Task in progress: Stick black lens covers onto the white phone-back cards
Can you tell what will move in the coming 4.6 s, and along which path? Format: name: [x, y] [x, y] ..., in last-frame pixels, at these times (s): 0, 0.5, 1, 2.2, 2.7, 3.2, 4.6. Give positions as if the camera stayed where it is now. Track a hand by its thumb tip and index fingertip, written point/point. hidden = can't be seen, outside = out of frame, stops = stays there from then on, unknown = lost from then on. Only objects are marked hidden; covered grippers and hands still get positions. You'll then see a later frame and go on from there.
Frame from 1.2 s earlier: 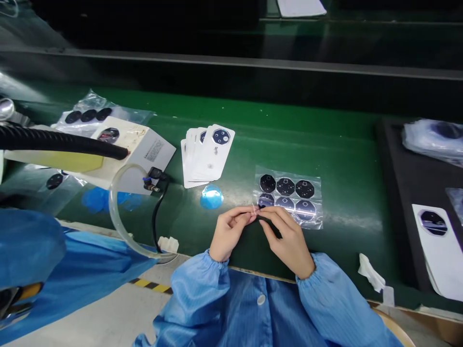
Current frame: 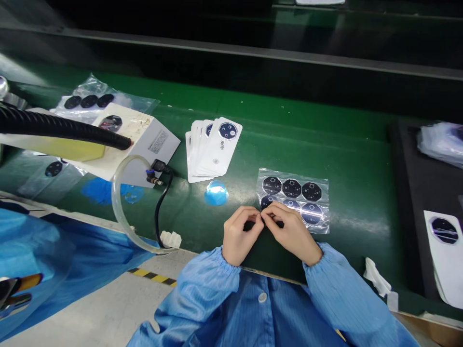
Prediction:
clear protective film: [294, 200] [293, 199] [293, 201] [297, 198] [298, 196] [295, 197] [363, 206]
left hand: [259, 216]/[263, 218] [260, 217]/[262, 217] [256, 216]/[259, 217] [251, 211]/[250, 217] [258, 210]/[265, 199] [258, 211]/[264, 191] [299, 194]/[288, 155]
right hand: [264, 214]/[260, 221] [261, 212]/[261, 219] [262, 214]/[260, 220] [282, 206]/[282, 214] [269, 204]/[270, 193] [298, 200]/[278, 186] [422, 228]/[426, 210]

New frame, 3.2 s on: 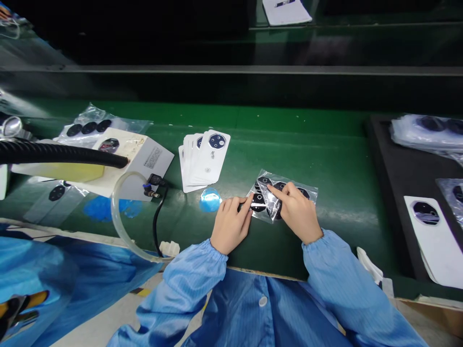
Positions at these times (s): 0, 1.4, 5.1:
clear protective film: [285, 196] [352, 198] hidden
left hand: [250, 212]/[254, 193] [288, 193]/[274, 157] [347, 231]/[326, 222]
right hand: [286, 198]/[268, 187] [402, 212]/[405, 194] outside

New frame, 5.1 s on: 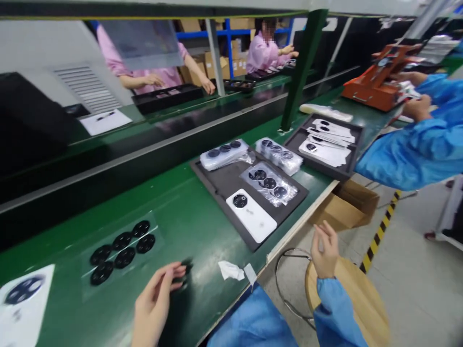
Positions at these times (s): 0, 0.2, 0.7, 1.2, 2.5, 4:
white phone-back card: [22, 313] [22, 313] [23, 305] outside [170, 316] [171, 315]
left hand: [179, 267]/[182, 266] [188, 257]/[193, 255] outside outside [146, 280]/[149, 278] [152, 290]/[150, 293]
right hand: [315, 236]/[314, 228] [285, 215]/[284, 204] [238, 241]/[237, 218] unknown

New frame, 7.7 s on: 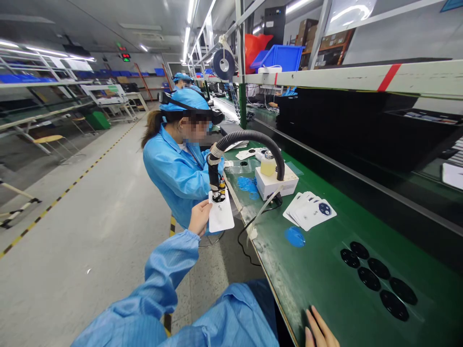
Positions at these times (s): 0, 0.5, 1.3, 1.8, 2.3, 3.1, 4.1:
white phone-back card: [220, 209] [220, 211] [317, 309] outside outside outside outside
left hand: [213, 198]/[215, 197] [214, 200]/[215, 199] [328, 293]/[315, 263] outside outside outside outside

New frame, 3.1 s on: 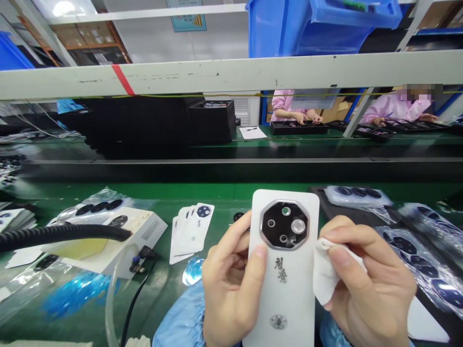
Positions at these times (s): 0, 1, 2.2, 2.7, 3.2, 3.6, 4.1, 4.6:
white phone-back card: [282, 273] [291, 257] [285, 276] [288, 266] [289, 272] [287, 279] [291, 279] [285, 270]
white wiping cloth: [331, 271] [301, 253] [342, 275] [307, 265] [296, 251] [356, 289] [329, 281] [303, 269]
left hand: [265, 239]/[260, 209] [273, 254]/[275, 220] [270, 246]/[272, 209] [271, 256]/[268, 221] [267, 260]/[264, 228] [268, 246]/[271, 213] [272, 253]/[272, 217] [266, 257]/[261, 226]
right hand: [327, 246]/[324, 245] [300, 253]/[289, 236] [312, 255]/[313, 246] [298, 247]/[288, 235] [303, 252]/[286, 242] [324, 258]/[323, 262] [306, 254]/[300, 244] [294, 249]/[285, 237]

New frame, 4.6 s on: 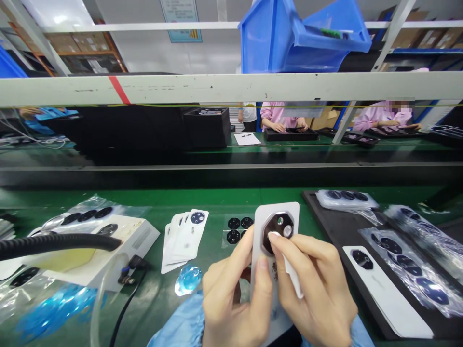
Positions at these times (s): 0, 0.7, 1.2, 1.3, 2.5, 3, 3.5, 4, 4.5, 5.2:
white phone-back card: [273, 270] [277, 277] [276, 282] [276, 282] [269, 277] [269, 282] [269, 281] [267, 277] [270, 280] [271, 282]
white wiping cloth: [289, 267] [315, 275] [348, 295] [347, 296] [278, 251] [331, 293] [318, 289] [288, 271] [317, 281] [318, 288]
left hand: [257, 259]/[251, 229] [256, 260]/[250, 229] [265, 247]/[257, 219] [264, 247]/[256, 219] [254, 257]/[241, 229] [255, 247]/[244, 219] [255, 248]/[243, 221] [256, 249]/[245, 224] [256, 249]/[244, 224] [259, 253]/[249, 224]
right hand: [282, 250]/[273, 238] [300, 252]/[289, 250] [320, 265]/[317, 269] [315, 266]/[309, 269] [305, 273]/[274, 254] [305, 266]/[298, 264] [298, 266]/[286, 260] [296, 266]/[270, 250] [300, 259]/[287, 257] [299, 264]/[285, 258]

